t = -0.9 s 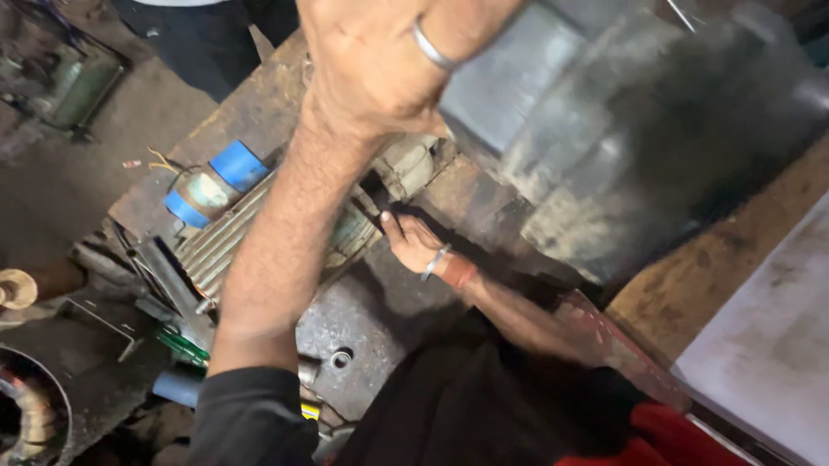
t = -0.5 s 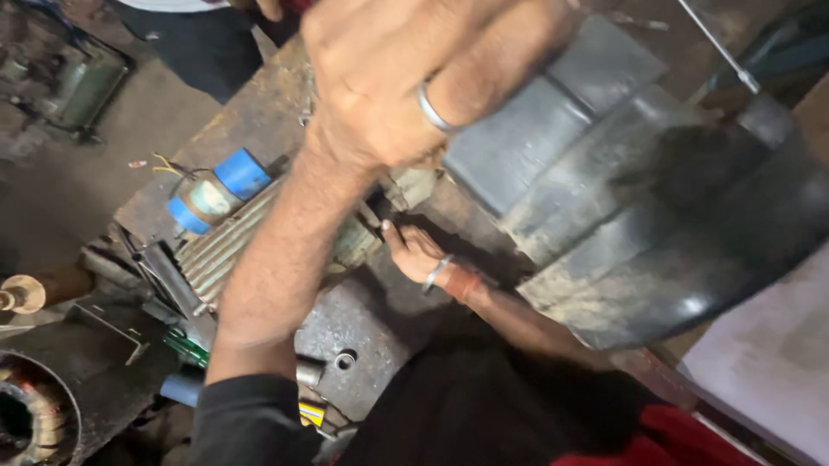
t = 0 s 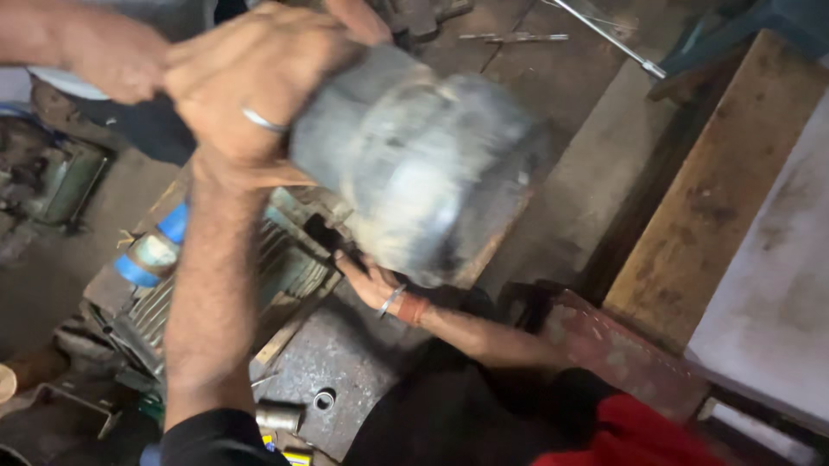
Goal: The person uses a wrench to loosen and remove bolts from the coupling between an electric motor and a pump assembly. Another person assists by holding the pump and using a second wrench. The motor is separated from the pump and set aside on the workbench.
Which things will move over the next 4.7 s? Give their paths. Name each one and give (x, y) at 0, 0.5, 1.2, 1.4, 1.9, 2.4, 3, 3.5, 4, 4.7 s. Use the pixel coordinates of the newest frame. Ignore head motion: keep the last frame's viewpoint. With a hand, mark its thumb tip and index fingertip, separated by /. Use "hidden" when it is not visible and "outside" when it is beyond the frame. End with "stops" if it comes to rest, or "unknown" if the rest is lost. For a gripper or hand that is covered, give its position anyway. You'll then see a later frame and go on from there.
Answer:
motor and pump assembly with elbow pipe: (324, 210) (321, 226) (339, 215) (344, 223) (274, 193) stops
small steel wrench: hidden hidden (387, 271) (426, 276) (351, 235) (223, 185) hidden hidden hidden hidden
left hand: (377, 111)/(340, 41) (333, 172)/(294, 28) (408, 105)/(413, 71) (429, 123)/(440, 72) (213, 173)/(210, 139) (226, 168)/(241, 142) (236, 166)/(232, 144) (244, 167)/(234, 150) (264, 177)/(259, 164) (264, 180)/(264, 163)
right hand: (345, 258)/(348, 257) (331, 250)/(333, 231) (392, 288)/(389, 281) (426, 283)/(424, 273) (367, 244)/(370, 234) (258, 206)/(243, 181) (248, 177)/(198, 135) (182, 192)/(130, 167) (182, 200)/(164, 187) (177, 204)/(164, 191)

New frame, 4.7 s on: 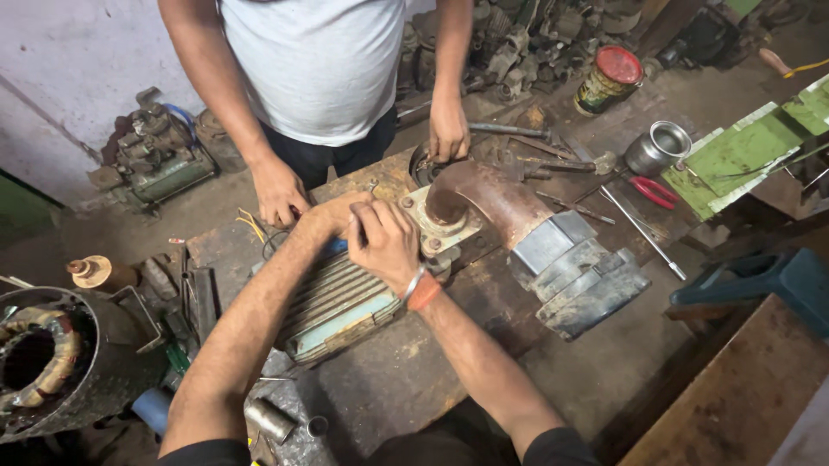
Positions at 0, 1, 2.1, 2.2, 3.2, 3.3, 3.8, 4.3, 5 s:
motor and pump assembly with elbow pipe: (434, 239) (434, 239) (434, 239) (434, 239) (430, 234) (434, 239) (442, 268) stops
small steel wrench: hidden hidden (380, 195) (383, 184) (349, 214) (365, 214) (387, 182) hidden hidden
left hand: (367, 236)/(372, 225) (379, 230)/(381, 225) (396, 199)/(378, 218) (395, 188)/(380, 199) (361, 218)/(343, 231) (367, 224)/(351, 240) (400, 180)/(393, 204) (401, 193)/(392, 219) (394, 206)/(387, 232)
right hand: (355, 218)/(354, 207) (347, 217)/(347, 210) (353, 295)/(353, 287) (407, 343)/(410, 338) (591, 315)/(557, 280) (607, 350)/(588, 295) (563, 382)/(584, 339) (547, 375)/(575, 331) (546, 365)/(584, 319)

